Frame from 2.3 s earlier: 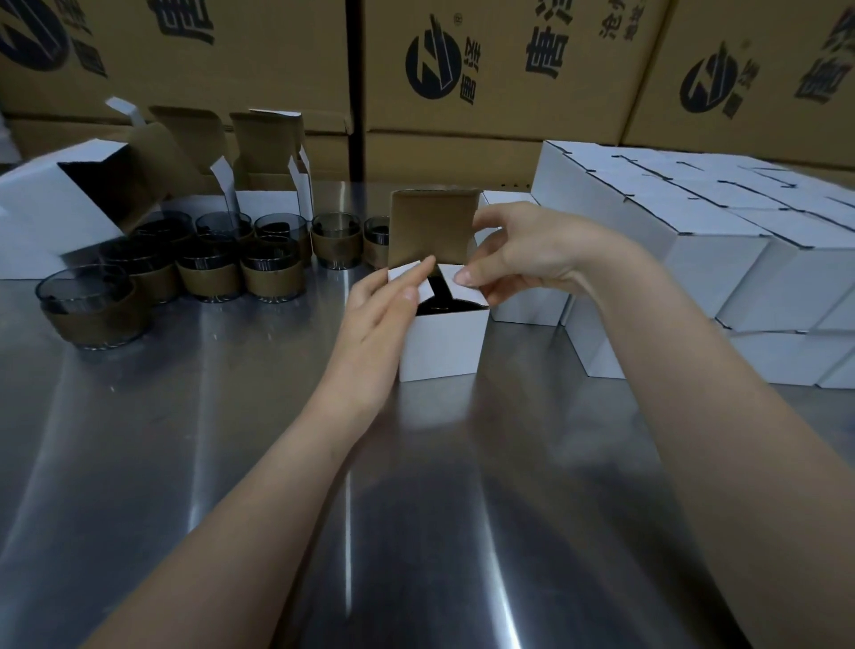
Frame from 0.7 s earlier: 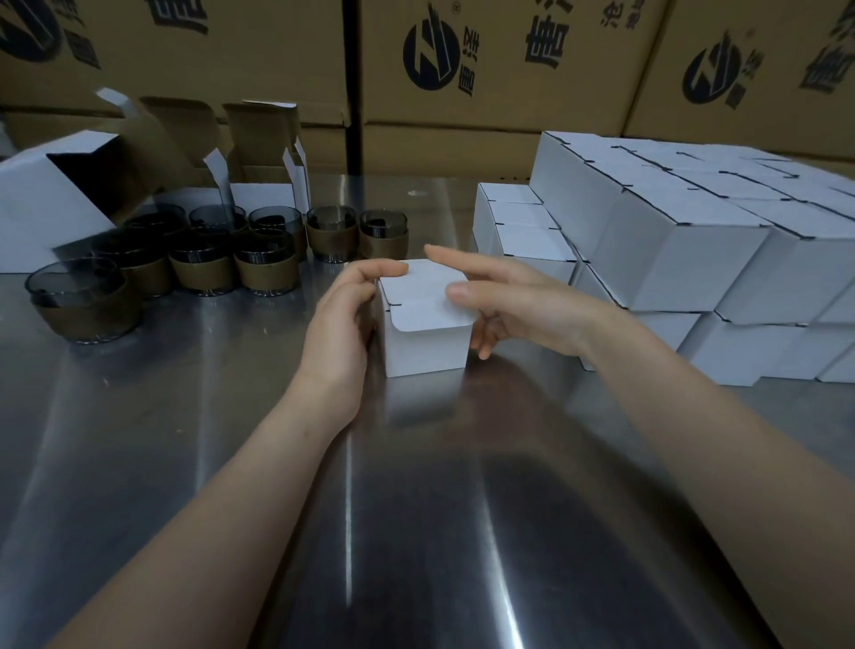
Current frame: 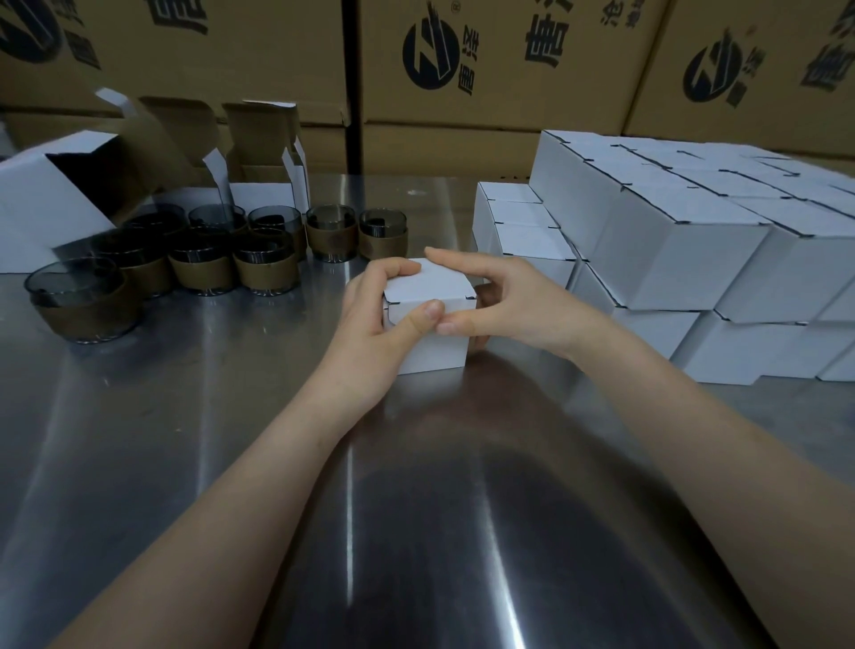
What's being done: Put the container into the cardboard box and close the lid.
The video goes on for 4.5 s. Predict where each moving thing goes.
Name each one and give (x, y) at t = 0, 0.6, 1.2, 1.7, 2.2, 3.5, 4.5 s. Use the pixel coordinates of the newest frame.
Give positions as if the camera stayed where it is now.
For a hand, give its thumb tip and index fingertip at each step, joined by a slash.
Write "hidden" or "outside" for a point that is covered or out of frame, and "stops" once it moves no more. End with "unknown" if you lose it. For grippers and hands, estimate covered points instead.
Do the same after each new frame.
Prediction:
left hand: (440, 297)/(426, 267) (437, 290)/(426, 273) (431, 273)/(427, 273) (429, 274)/(429, 273) (426, 284)/(426, 276) (424, 299)/(433, 274) (414, 286)/(387, 246)
right hand: (434, 324)/(423, 252) (446, 310)/(431, 254) (443, 292)/(428, 255) (450, 277)/(428, 260) (447, 284)/(430, 265) (440, 297)/(425, 268) (395, 337)/(380, 275)

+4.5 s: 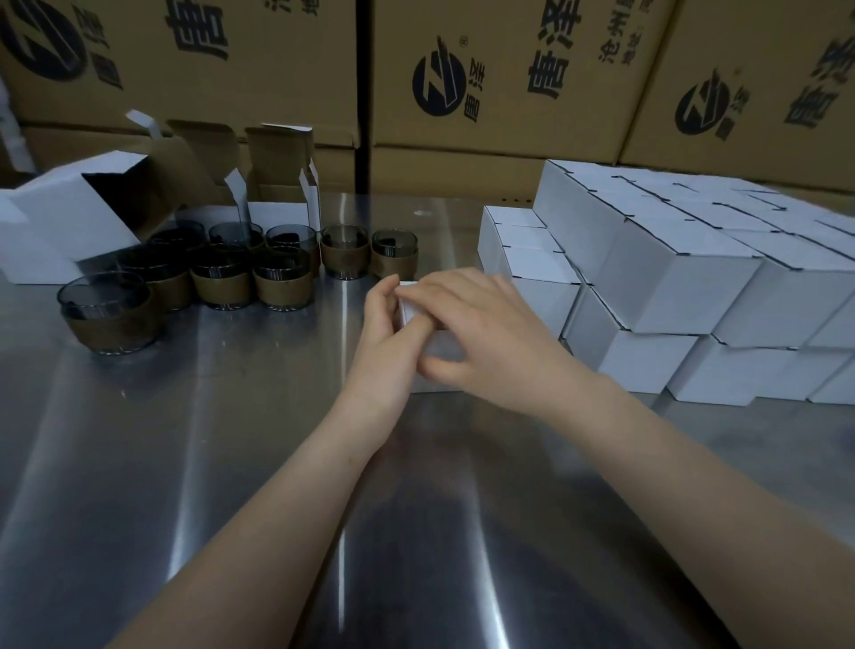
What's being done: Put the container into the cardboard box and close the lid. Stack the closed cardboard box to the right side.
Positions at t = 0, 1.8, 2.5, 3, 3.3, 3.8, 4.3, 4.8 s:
small white cardboard box: (436, 340) (559, 323) stops
small white cardboard box: (278, 209) (278, 209) hidden hidden hidden (359, 245) (350, 286) (339, 292)

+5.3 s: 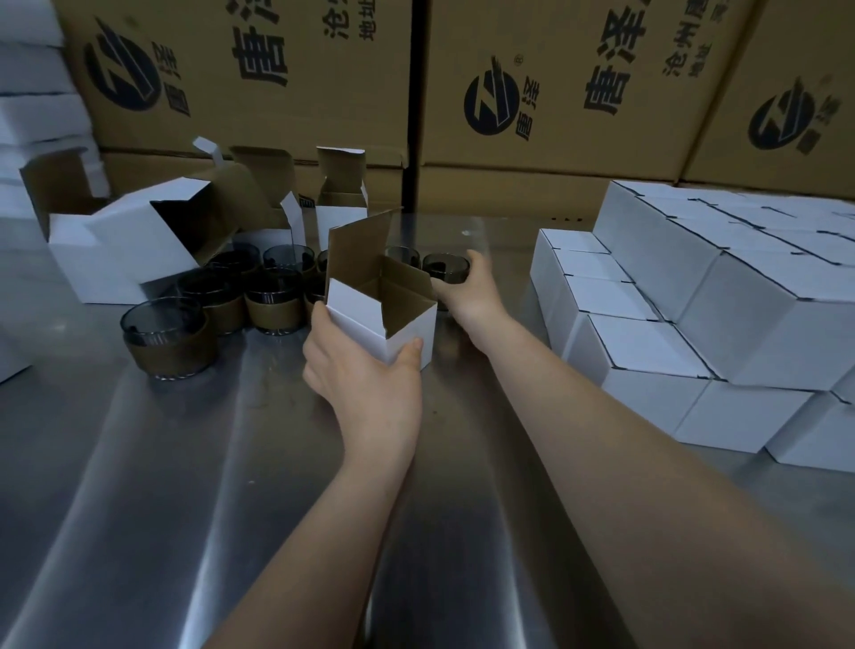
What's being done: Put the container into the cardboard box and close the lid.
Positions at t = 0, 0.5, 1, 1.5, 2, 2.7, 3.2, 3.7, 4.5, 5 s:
small white cardboard box: (382, 316) (382, 318) (396, 320) (440, 337) (454, 351) (475, 353) (491, 355) (493, 356) (483, 359) (480, 369)
dark glass cup with brown sleeve: (445, 278) (458, 278) (509, 275) (469, 257) (464, 288) (475, 315) (482, 325) (484, 328) (486, 333) hidden
left hand: (414, 336)/(318, 295) (410, 337)/(312, 281) (414, 337)/(335, 260) (459, 348)/(383, 271) (477, 361)/(403, 294) (500, 369)/(424, 288) (507, 378)/(442, 289) (508, 380)/(446, 291) (485, 359)/(455, 279) (452, 331)/(475, 312)
right hand: (419, 277)/(465, 251) (458, 261)/(479, 254) (520, 252)/(502, 248) (465, 248)/(480, 215) (445, 286)/(468, 239) (454, 333)/(487, 286) (471, 352)/(498, 297) (467, 355)/(495, 302) (512, 287)/(515, 258) (490, 325)/(486, 274)

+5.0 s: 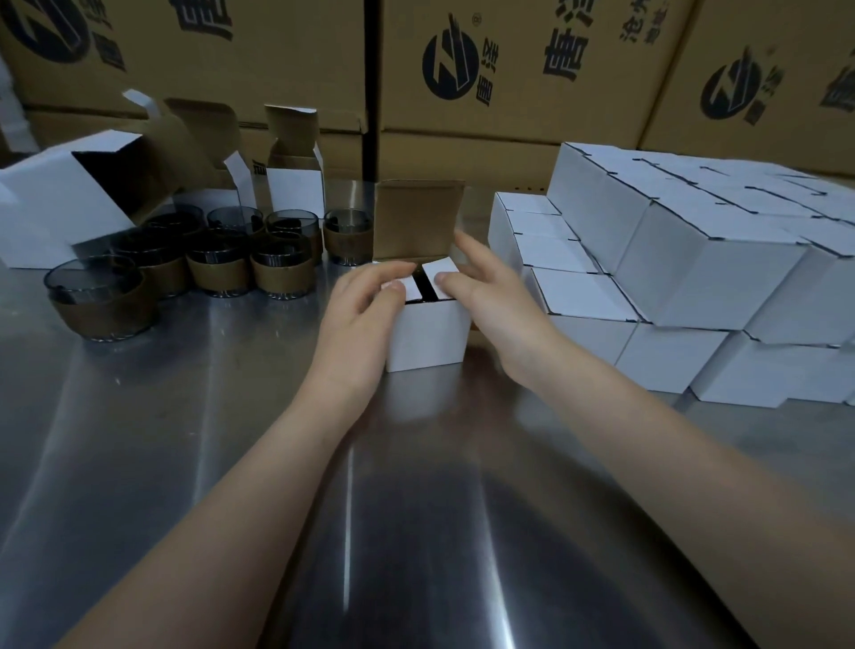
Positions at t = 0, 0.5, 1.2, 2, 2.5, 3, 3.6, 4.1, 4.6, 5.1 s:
small white cardboard box: (425, 321) (424, 322) (419, 320) (418, 319) (417, 319) (417, 319) (416, 320) (416, 319) (410, 312) (405, 303)
left hand: (395, 283)/(418, 264) (398, 282)/(408, 243) (419, 290)/(413, 277) (423, 284)/(407, 255) (420, 282)/(409, 257) (403, 269)/(409, 264) (409, 290)/(413, 266) (404, 287)/(418, 259) (407, 286)/(387, 246) (406, 275)/(377, 241)
right hand: (436, 279)/(429, 227) (444, 272)/(433, 247) (443, 281)/(423, 251) (426, 280)/(420, 245) (427, 282)/(418, 253) (441, 268)/(416, 260) (439, 289)/(420, 269) (441, 292)/(420, 263) (434, 295)/(422, 275) (394, 306)/(417, 260)

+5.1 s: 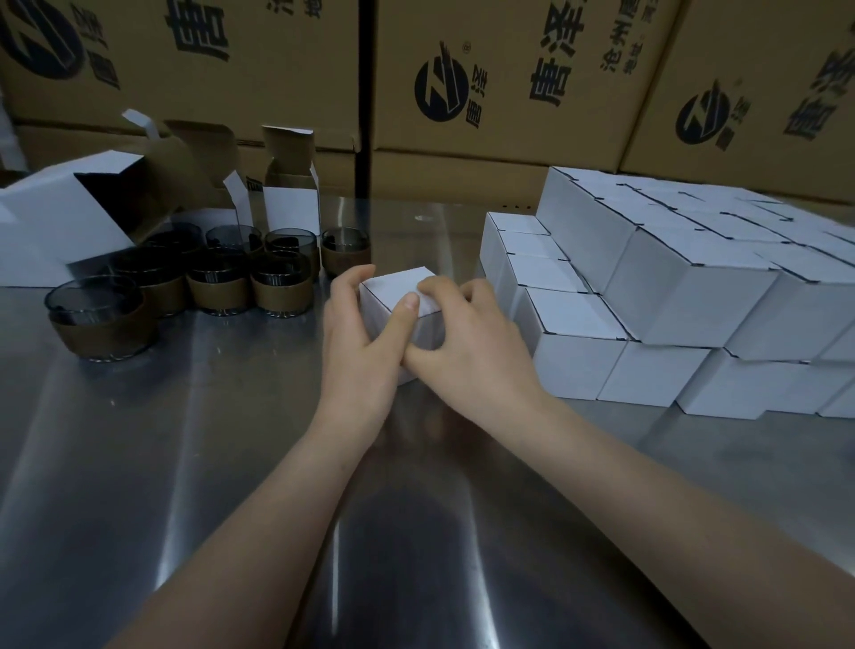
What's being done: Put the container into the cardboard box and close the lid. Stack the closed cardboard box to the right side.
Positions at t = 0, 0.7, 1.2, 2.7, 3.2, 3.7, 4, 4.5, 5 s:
small white cardboard box: (403, 321) (508, 161) (514, 195) (526, 196) stops
small white cardboard box: (80, 209) (80, 209) (80, 209) hidden hidden hidden (392, 270) (407, 313) (428, 322)
left hand: (410, 297)/(380, 264) (475, 363)/(488, 369) (516, 406)/(517, 418) unknown
right hand: (397, 326)/(417, 281) (508, 148)/(538, 127) (508, 182)/(538, 173) unknown

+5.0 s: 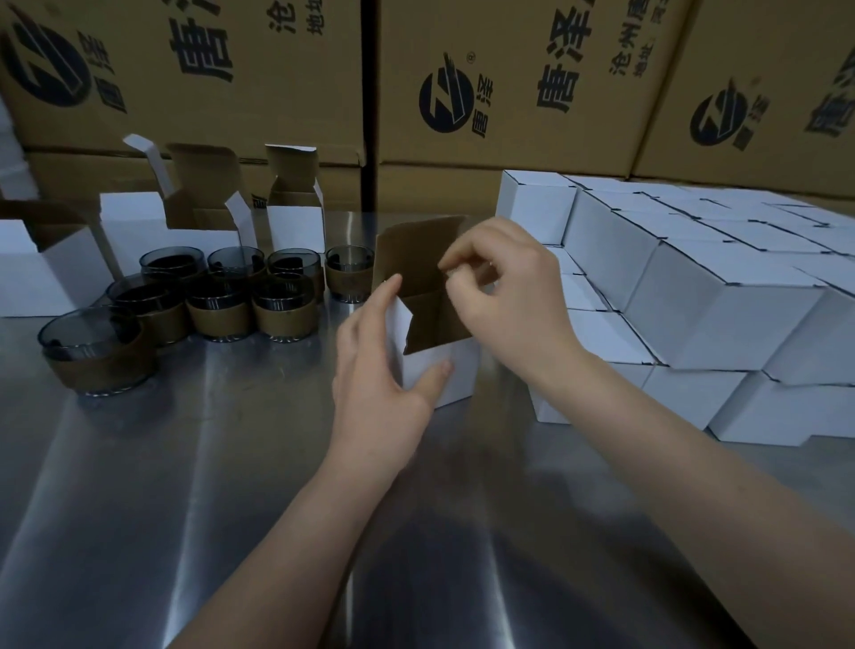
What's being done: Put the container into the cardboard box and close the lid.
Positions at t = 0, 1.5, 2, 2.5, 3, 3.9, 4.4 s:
small white cardboard box: (436, 348) (434, 355) (451, 346) (453, 343) (455, 340) (461, 345) (464, 359)
dark glass cup with brown sleeve: (285, 308) (285, 308) (285, 308) (283, 310) (280, 272) (456, 262) (465, 295)
left hand: (452, 361)/(406, 272) (448, 362)/(375, 288) (443, 369)/(406, 296) unknown
right hand: (464, 266)/(448, 271) (473, 253)/(454, 246) (275, 270)/(290, 270) (247, 291)/(265, 268) (249, 247)/(274, 217) (472, 267)/(466, 209) (480, 305)/(471, 248)

